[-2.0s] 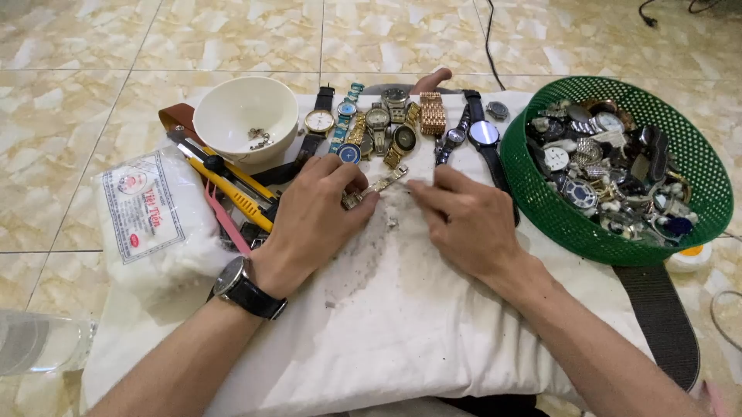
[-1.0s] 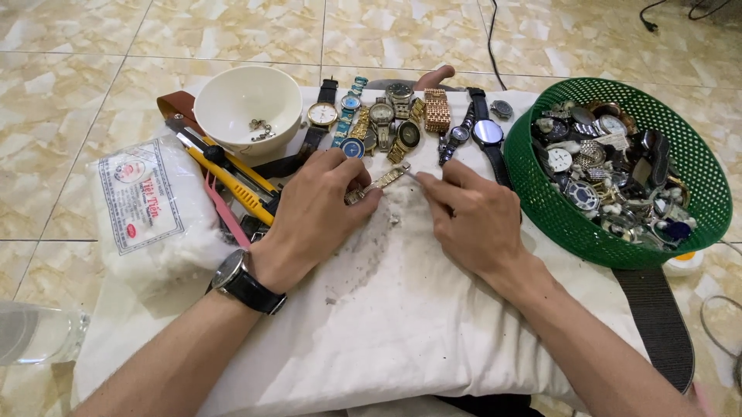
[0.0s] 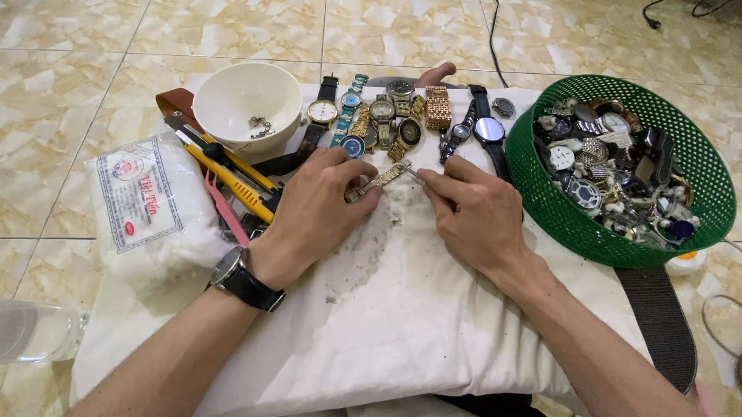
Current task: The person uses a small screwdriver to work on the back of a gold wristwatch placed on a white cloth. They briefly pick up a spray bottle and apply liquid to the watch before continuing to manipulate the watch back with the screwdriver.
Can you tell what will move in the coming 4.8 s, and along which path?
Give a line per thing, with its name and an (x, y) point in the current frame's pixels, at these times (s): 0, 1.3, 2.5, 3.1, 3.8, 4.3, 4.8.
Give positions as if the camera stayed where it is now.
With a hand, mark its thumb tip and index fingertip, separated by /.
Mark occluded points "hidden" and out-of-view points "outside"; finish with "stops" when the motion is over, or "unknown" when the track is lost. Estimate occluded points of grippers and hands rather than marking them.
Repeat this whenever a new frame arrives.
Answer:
right hand: (429, 181)/(418, 173) (429, 181)/(417, 176) (426, 191)/(414, 181) (427, 188)/(413, 184) (429, 188)/(419, 185) stops

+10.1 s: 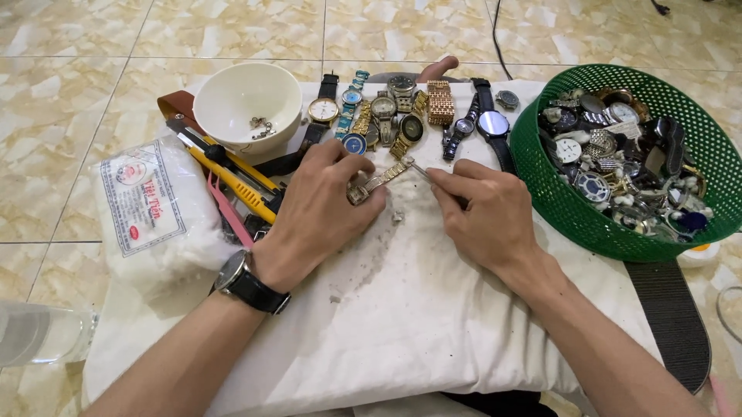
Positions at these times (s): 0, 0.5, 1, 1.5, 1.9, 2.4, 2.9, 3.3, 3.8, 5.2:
small metal screwdriver: (436, 181) (429, 189) (427, 190) (424, 187) (424, 186) (420, 189) (419, 188) (419, 191) (426, 187) (424, 187)
left hand: (382, 185)/(371, 174) (376, 187)/(363, 181) (379, 185)/(366, 183) (370, 197)/(362, 178) (379, 187)/(367, 165) (388, 186)/(367, 169) (381, 187)/(378, 175) (379, 177)/(379, 178) (382, 170)/(376, 175) (377, 168)/(381, 166)
right hand: (438, 181)/(424, 174) (428, 187)/(418, 184) (427, 187)/(414, 184) (429, 186)/(415, 183) (424, 187)/(412, 180) (418, 190)/(409, 189) (416, 188)/(411, 189) (419, 192)/(403, 184) (424, 189)/(410, 176) (420, 187)/(407, 175)

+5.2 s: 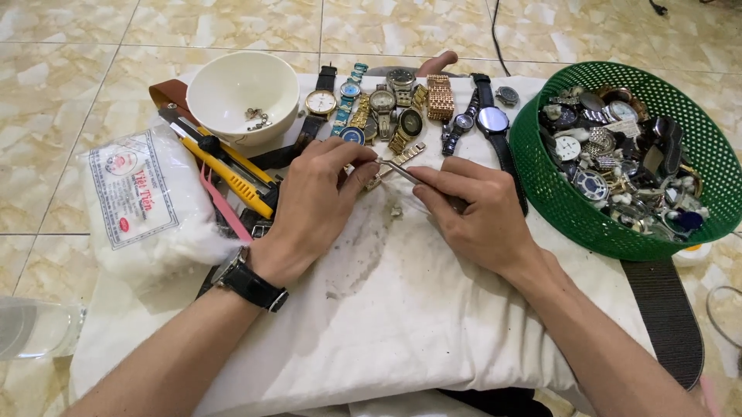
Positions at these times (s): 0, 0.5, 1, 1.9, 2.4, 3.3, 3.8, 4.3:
left hand: (375, 163)/(379, 162) (375, 163)/(378, 163) (376, 160)/(377, 163) (382, 181)/(369, 169) stops

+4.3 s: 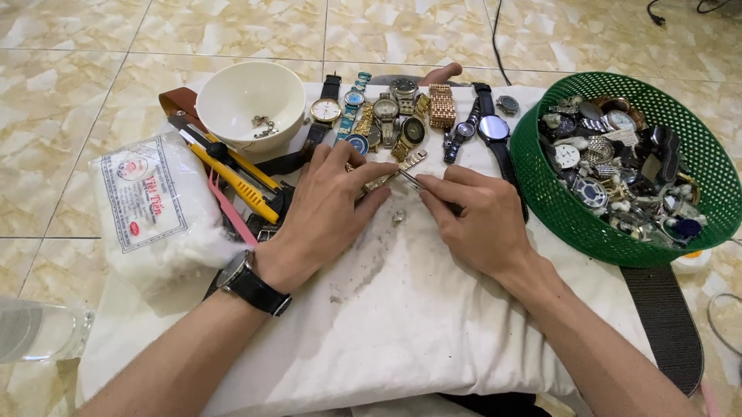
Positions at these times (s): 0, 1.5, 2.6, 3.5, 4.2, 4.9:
left hand: (388, 186)/(395, 172) (390, 188)/(374, 177) (390, 189)/(374, 178) (390, 188)/(374, 176) (391, 188)/(375, 177) (391, 185)/(369, 175)
right hand: (427, 187)/(415, 179) (427, 186)/(417, 182) (418, 190)/(420, 198) (418, 187)/(424, 202) (417, 188)/(423, 207) (419, 189)/(413, 189)

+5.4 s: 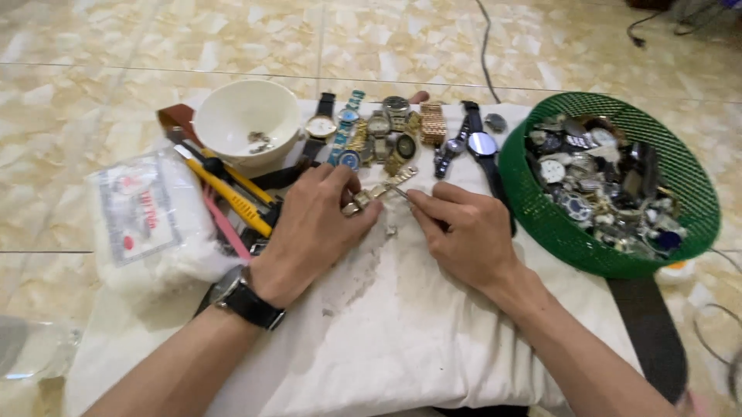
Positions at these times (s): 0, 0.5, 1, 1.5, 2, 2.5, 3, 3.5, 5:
left hand: (381, 205)/(353, 196) (374, 205)/(355, 195) (373, 203)/(355, 193) (378, 203)/(359, 193) (374, 205)/(362, 191) (377, 206)/(361, 194) (378, 205)/(361, 194) (380, 204)/(363, 195) (381, 207)/(367, 186)
right hand: (412, 202)/(408, 201) (414, 202)/(406, 202) (412, 202)/(402, 197) (407, 210)/(398, 210) (406, 212)/(400, 214) (407, 206)/(401, 210) (414, 204)/(410, 213) (405, 207)/(402, 212) (400, 211)/(395, 211)

